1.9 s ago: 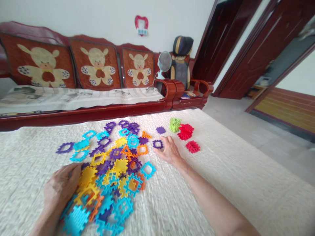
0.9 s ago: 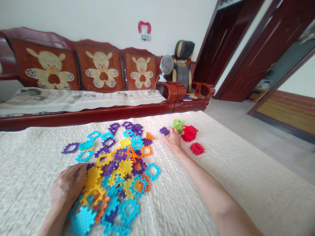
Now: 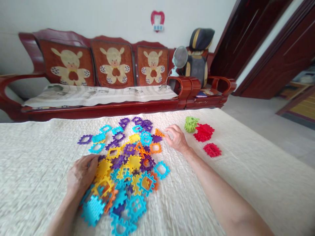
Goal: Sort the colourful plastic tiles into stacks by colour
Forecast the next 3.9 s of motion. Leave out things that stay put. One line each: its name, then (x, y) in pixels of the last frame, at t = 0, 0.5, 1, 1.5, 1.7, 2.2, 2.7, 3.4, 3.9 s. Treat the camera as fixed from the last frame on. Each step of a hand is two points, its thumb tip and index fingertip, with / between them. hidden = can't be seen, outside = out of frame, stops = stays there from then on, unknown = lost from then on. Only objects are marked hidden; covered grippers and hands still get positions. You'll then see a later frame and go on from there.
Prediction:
solid purple square tile: (157, 138) (155, 138) (159, 136) (164, 141) (164, 139) (162, 140) (163, 139) (165, 141) (174, 127)
right hand: (167, 134)/(164, 132) (161, 141)/(158, 142) (165, 133)/(162, 136) (166, 133)/(167, 136) (160, 140)/(167, 139) (160, 142)/(165, 137) (159, 140)/(166, 135) (161, 145)/(167, 137) (174, 129)/(175, 124)

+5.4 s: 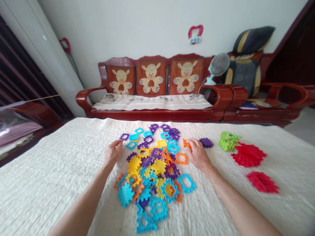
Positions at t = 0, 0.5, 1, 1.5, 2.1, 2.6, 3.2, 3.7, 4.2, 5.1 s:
purple tile with square opening: (124, 136) (130, 140) (137, 144) (136, 144) (136, 144) (136, 144) hidden hidden hidden hidden
purple window tile: (154, 127) (154, 127) (154, 127) (154, 127) (154, 127) (151, 129) (151, 130) (151, 133) (190, 140) (204, 142)
orange triangle tile: (187, 144) (185, 145) (175, 155) (174, 152) hidden hidden hidden hidden hidden hidden
solid turquoise square tile: (133, 137) (135, 138) (144, 147) stops
left hand: (122, 143)/(123, 142) (132, 133)/(133, 133) (138, 133)/(141, 135) (135, 132)/(138, 135) (135, 132)/(138, 135) (133, 131)/(136, 130) (140, 138)/(143, 135) (139, 137)/(142, 136) stops
right hand: (188, 147)/(185, 142) (184, 149)/(181, 143) (173, 156)/(169, 148) (164, 128)/(164, 125) (159, 140)/(159, 144) (150, 130)/(149, 129) (151, 129)/(150, 129) (153, 134)/(149, 133) (191, 142)/(188, 138) (183, 157)/(176, 147)

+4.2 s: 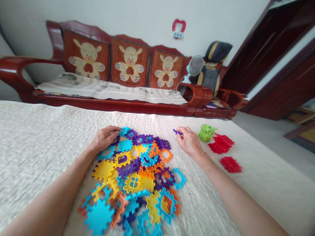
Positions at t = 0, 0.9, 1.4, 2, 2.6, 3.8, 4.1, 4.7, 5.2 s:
purple window tile: (178, 132) (191, 134) hidden hidden hidden hidden hidden hidden hidden
purple patterned square tile: (163, 144) (165, 145) (190, 132) stops
purple triangle tile: hidden hidden hidden hidden hidden (165, 135) (179, 132) (172, 137) (173, 137)
right hand: (178, 134)/(175, 131) (170, 151)/(163, 141) (192, 136)/(189, 126) (192, 139)/(187, 128) (188, 137)/(188, 128) (165, 139)/(165, 134) (181, 135)/(176, 130) (176, 140)/(167, 133) (176, 138)/(170, 136)

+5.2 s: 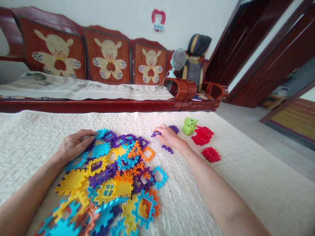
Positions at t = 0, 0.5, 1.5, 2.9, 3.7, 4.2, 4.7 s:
purple triangle tile: (167, 149) (165, 147) (166, 148) (162, 145) (161, 140) stops
purple triangle tile: (156, 134) (166, 144) (165, 146) (162, 143) (160, 139) stops
right hand: (159, 135)/(153, 133) (168, 147)/(162, 141) (176, 153)/(160, 144) (171, 147)/(160, 139) (165, 140)/(162, 139) (169, 142)/(162, 140) (151, 146)/(139, 143)

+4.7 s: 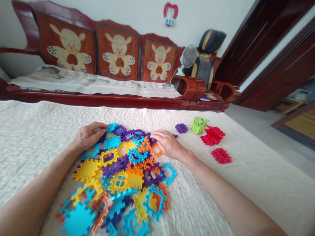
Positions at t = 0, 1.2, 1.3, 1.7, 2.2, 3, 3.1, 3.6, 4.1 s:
purple triangle tile: (152, 140) (161, 145) (159, 150) (159, 150) (165, 142) (171, 137) stops
purple square frame tile: hidden hidden hidden hidden hidden hidden hidden (138, 132) (132, 135)
right hand: (160, 143)/(149, 138) (164, 142)/(160, 149) (163, 145)/(156, 151) (165, 151)/(157, 150) (168, 143)/(163, 142) (174, 140)/(169, 137) (174, 140)/(168, 137) (162, 140)/(154, 135) (134, 137)/(128, 137)

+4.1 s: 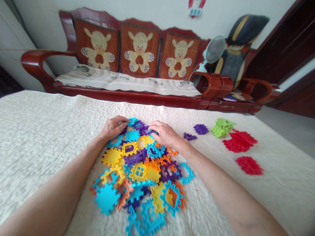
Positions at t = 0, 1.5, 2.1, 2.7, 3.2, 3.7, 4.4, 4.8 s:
purple square frame tile: (150, 131) (189, 153) (203, 156) (200, 154) (209, 137) (203, 128) stops
left hand: (126, 124)/(129, 122) (115, 137)/(117, 134) (116, 136)/(118, 134) (115, 136)/(115, 133) (112, 134)/(113, 130) (114, 133)/(114, 131) (115, 133)/(116, 131) (116, 133)/(117, 131)
right hand: (152, 133)/(146, 132) (197, 155)/(191, 149) (211, 154)/(211, 144) (195, 157)/(204, 149) (205, 142)/(213, 136) (201, 130)/(208, 123) (170, 141)/(165, 133) (167, 141)/(163, 130)

